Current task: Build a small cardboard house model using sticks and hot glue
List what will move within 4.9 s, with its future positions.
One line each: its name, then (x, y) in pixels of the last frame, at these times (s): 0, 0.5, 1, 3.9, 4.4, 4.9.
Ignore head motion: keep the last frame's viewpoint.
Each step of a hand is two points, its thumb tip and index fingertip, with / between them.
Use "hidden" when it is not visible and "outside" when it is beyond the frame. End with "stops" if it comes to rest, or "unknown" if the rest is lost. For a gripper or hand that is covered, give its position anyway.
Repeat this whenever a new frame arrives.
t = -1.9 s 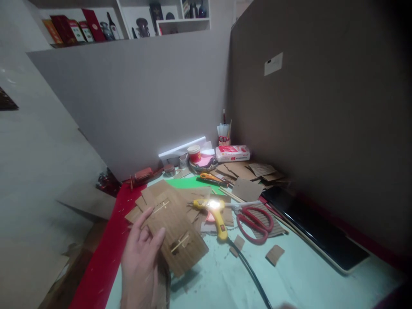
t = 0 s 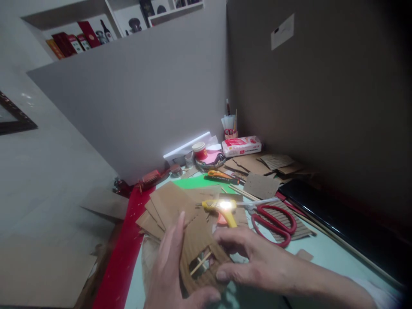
cardboard wall with stick windows: (198, 251) (201, 253) (195, 260) hidden hidden hidden
square corrugated cardboard piece: (261, 186) (261, 186) (261, 186) (256, 183) (236, 179) (224, 231)
left hand: (215, 286)/(179, 215) (212, 288)/(181, 218) (195, 272)/(176, 211) unknown
right hand: (218, 282)/(205, 267) (221, 284)/(211, 270) (221, 239)/(214, 219) (258, 185)/(261, 178) (248, 177)/(248, 186) (227, 210)/(218, 209)

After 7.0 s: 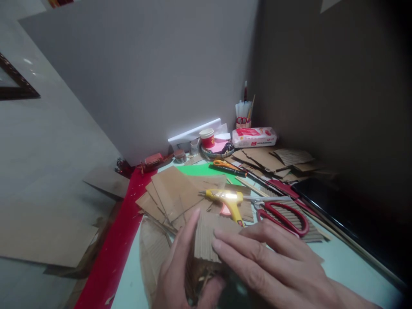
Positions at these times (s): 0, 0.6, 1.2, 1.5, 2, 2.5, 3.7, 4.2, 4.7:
cardboard wall with stick windows: (201, 279) (198, 270) (194, 271) (196, 269) (195, 258) (215, 225) (198, 263) (196, 258) (217, 257)
square corrugated cardboard piece: (212, 236) (219, 236) (216, 230) (217, 229) (216, 226) (240, 221) (226, 249) hidden hidden
left hand: (213, 261)/(196, 213) (195, 238)/(187, 218) (198, 238)/(193, 223) (199, 233)/(194, 220) (190, 224)/(201, 215) unknown
right hand: (247, 278)/(214, 242) (229, 276)/(206, 221) (261, 269)/(192, 252) (252, 267)/(193, 249) (230, 266)/(196, 250) (231, 237)/(221, 199) (221, 301)/(215, 195) (229, 284)/(223, 184) outside/(219, 198)

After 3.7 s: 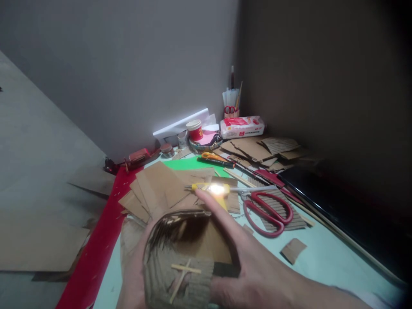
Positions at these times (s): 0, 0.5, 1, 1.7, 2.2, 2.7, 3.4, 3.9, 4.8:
cardboard wall with stick windows: (174, 266) (167, 264) (187, 263) (188, 256) (192, 250) (186, 254) (197, 229) (195, 233) (203, 235)
square corrugated cardboard piece: (206, 247) hidden hidden (177, 252) (173, 250) (170, 258) (166, 230) (175, 253) (173, 260)
right hand: (197, 306)/(197, 190) (202, 290)/(203, 178) outside/(191, 194) (202, 298)/(182, 219) (217, 270)/(182, 233) (230, 264)/(184, 243) (209, 247)/(217, 196) (207, 250)/(214, 199) (205, 259)/(215, 194)

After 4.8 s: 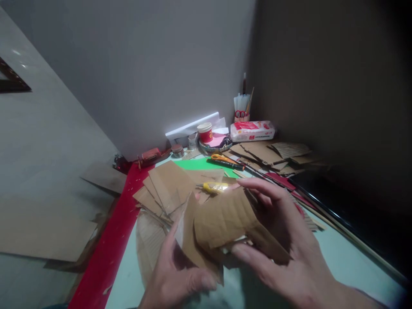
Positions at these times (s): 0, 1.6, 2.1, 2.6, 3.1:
cardboard wall with stick windows: (227, 221) (214, 231) (222, 238) (208, 238) (208, 224)
square corrugated cardboard piece: (194, 245) hidden hidden (209, 240) (209, 239)
right hand: (227, 243)/(238, 186) (230, 269)/(227, 218) (234, 272)/(226, 212) (214, 294)/(217, 200) (244, 238)/(214, 193)

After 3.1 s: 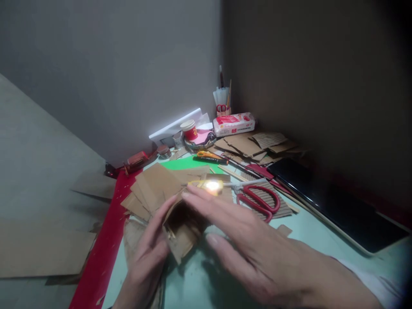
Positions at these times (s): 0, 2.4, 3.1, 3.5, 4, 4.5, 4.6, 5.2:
cardboard wall with stick windows: (180, 227) (177, 228) (177, 221) (177, 222) (179, 224) (190, 250) (191, 259) (208, 224)
square corrugated cardboard piece: (185, 240) (175, 252) (175, 248) (178, 251) (178, 255) (178, 291) (177, 299) (184, 243)
left hand: (171, 228)/(173, 201) (157, 231)/(166, 200) (143, 232)/(167, 216) (167, 221)/(169, 214) (173, 221)/(172, 210) (185, 248)/(187, 228) (187, 254)/(186, 236) (149, 273)/(176, 205)
right hand: (210, 238)/(183, 197) (196, 264)/(178, 208) (194, 259)/(183, 203) (194, 263)/(180, 206) (197, 274)/(180, 208) outside/(168, 223) outside/(165, 243) (193, 271)/(190, 202)

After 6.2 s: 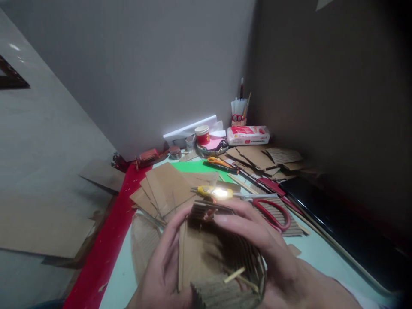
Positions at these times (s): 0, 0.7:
square corrugated cardboard piece: (201, 256) (202, 270)
left hand: (201, 262)/(190, 209) outside/(187, 217)
right hand: (224, 287)/(216, 220) outside/(214, 227)

